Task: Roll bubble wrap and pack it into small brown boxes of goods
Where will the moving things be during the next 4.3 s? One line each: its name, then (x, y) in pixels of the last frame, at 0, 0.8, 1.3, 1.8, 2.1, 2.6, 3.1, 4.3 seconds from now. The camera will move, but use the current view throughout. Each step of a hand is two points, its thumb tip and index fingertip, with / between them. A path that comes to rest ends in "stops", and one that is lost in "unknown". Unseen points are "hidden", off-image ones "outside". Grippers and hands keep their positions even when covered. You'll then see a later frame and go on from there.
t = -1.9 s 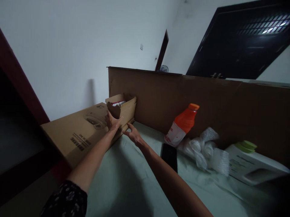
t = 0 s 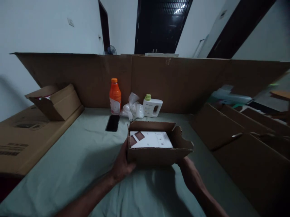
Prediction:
small brown box with white carton: (158, 146) (142, 136) (135, 136) (142, 125) (143, 120) stops
bubble wrap strip: (140, 111) (143, 110) (170, 161) (168, 158) (168, 158) (147, 168) (138, 186) (134, 181)
left hand: (137, 161)/(134, 140) (118, 151)/(120, 142) (119, 150)/(116, 140) (127, 138)/(124, 129) (127, 133)/(124, 122) (133, 173)/(128, 158) (121, 176)/(120, 164) (120, 216)/(132, 205)
right hand: (178, 151)/(168, 150) (146, 109)/(148, 113) (174, 166)/(173, 159) (155, 138)/(154, 135) (156, 131)/(154, 127) (149, 181)/(151, 172) outside/(132, 202) (145, 213)/(136, 195)

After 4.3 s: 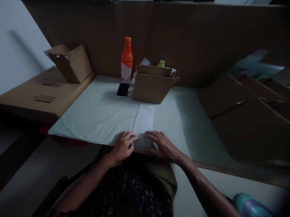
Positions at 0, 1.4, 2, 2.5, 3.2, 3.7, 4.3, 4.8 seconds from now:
small brown box with white carton: (153, 85) (153, 85) (153, 85) (153, 85) (153, 85) (155, 84) (150, 102) (149, 103)
bubble wrap strip: (144, 125) (142, 121) (140, 120) (142, 124) (151, 127) (165, 123) (167, 100) (168, 102)
left hand: (131, 143)/(140, 139) (135, 130)/(136, 123) (135, 128)/(136, 121) (137, 126)/(137, 119) (146, 132)/(146, 114) (142, 82)/(146, 80) (131, 105)/(137, 104) (132, 102)/(136, 101)
right hand: (149, 144)/(143, 135) (145, 136)/(143, 132) (145, 132)/(143, 129) (146, 134)/(144, 128) (151, 126)/(150, 124) (170, 120)/(169, 122) (170, 97)/(172, 98) (165, 103)/(166, 108)

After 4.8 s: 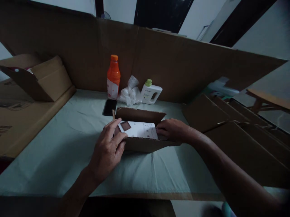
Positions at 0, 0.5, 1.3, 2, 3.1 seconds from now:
small brown box with white carton: (140, 131) (141, 132) (122, 135) (2, 111) (30, 103)
bubble wrap strip: (161, 131) (162, 133) (139, 130) hidden hidden
left hand: (122, 138)/(127, 137) (118, 147)/(111, 132) (99, 162)/(95, 156) outside unknown
right hand: (158, 130)/(158, 135) (171, 148)/(170, 138) (137, 144)/(139, 143) (39, 102)/(35, 95) (97, 143)/(92, 141)

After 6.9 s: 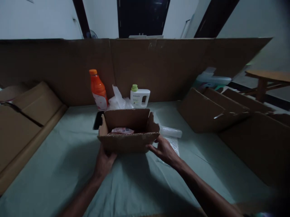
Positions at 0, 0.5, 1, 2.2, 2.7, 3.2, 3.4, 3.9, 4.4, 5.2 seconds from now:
small brown box with red snack packets: (128, 133) (130, 113) stops
bubble wrap strip: (170, 139) (170, 139) (168, 150) (111, 188) (117, 186) (128, 180) (126, 170) (122, 170) outside (124, 212)
left hand: (115, 149)/(109, 139) (119, 126)/(114, 116) (122, 174)/(123, 162) (102, 171)/(107, 162) (102, 171)/(108, 163) (112, 160)/(112, 146) (125, 175)/(126, 158) (101, 175)/(106, 166) (118, 146)/(124, 143) outside
right hand: (146, 144)/(146, 137) (142, 121)/(142, 115) (173, 146)/(173, 136) (120, 188)/(116, 176) (159, 152)/(157, 151) (157, 160)/(153, 152) (129, 168)/(125, 155) (154, 153)/(153, 148) outside/(151, 210) outside

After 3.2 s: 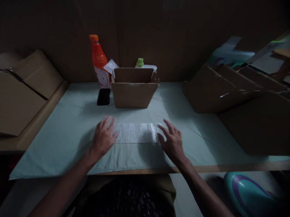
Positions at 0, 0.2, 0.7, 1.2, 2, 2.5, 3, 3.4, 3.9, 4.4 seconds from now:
bubble wrap strip: (136, 133) (132, 133) (128, 132) (134, 162) (130, 161) (126, 156) (126, 147) (123, 144) (120, 145) (121, 146)
left hand: (118, 131)/(117, 119) (128, 143)/(130, 131) (108, 142)/(112, 136) (122, 121)/(128, 119) (112, 183)/(127, 176) (123, 161)/(123, 148) (121, 169)/(128, 163) (122, 154)/(121, 145) (122, 149)/(121, 141) (116, 156)/(113, 145)
right hand: (158, 133)/(155, 127) (132, 138)/(129, 129) (155, 128)/(155, 125) (155, 185)/(149, 167) (140, 203)/(133, 192) (147, 185)/(143, 174) (142, 165)/(135, 164) (137, 162)/(131, 157) (137, 160)/(133, 152) (136, 152)/(132, 148)

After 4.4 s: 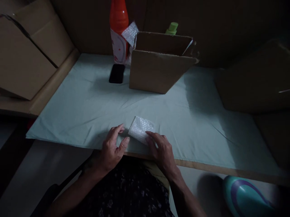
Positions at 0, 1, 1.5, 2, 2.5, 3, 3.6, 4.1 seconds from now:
small brown box with red snack packets: (159, 63) (159, 63) (160, 82) (152, 104) (149, 98) (157, 101) (96, 96) (87, 93)
bubble wrap strip: (142, 130) (154, 137) (232, 133) (177, 90) (156, 98) (158, 94) (99, 87) (94, 100)
left hand: (127, 138)/(124, 126) (146, 84)/(150, 66) (134, 91)/(144, 92) (122, 121)/(136, 119) (121, 119)/(132, 110) (125, 117)/(114, 99) (77, 117)/(68, 111) unknown
right hand: (149, 138)/(144, 133) (163, 132)/(162, 134) (240, 137)/(236, 132) (192, 88)/(188, 86) (166, 97)/(165, 101) (161, 115)/(166, 116) (113, 107)/(116, 101) (106, 115)/(105, 103)

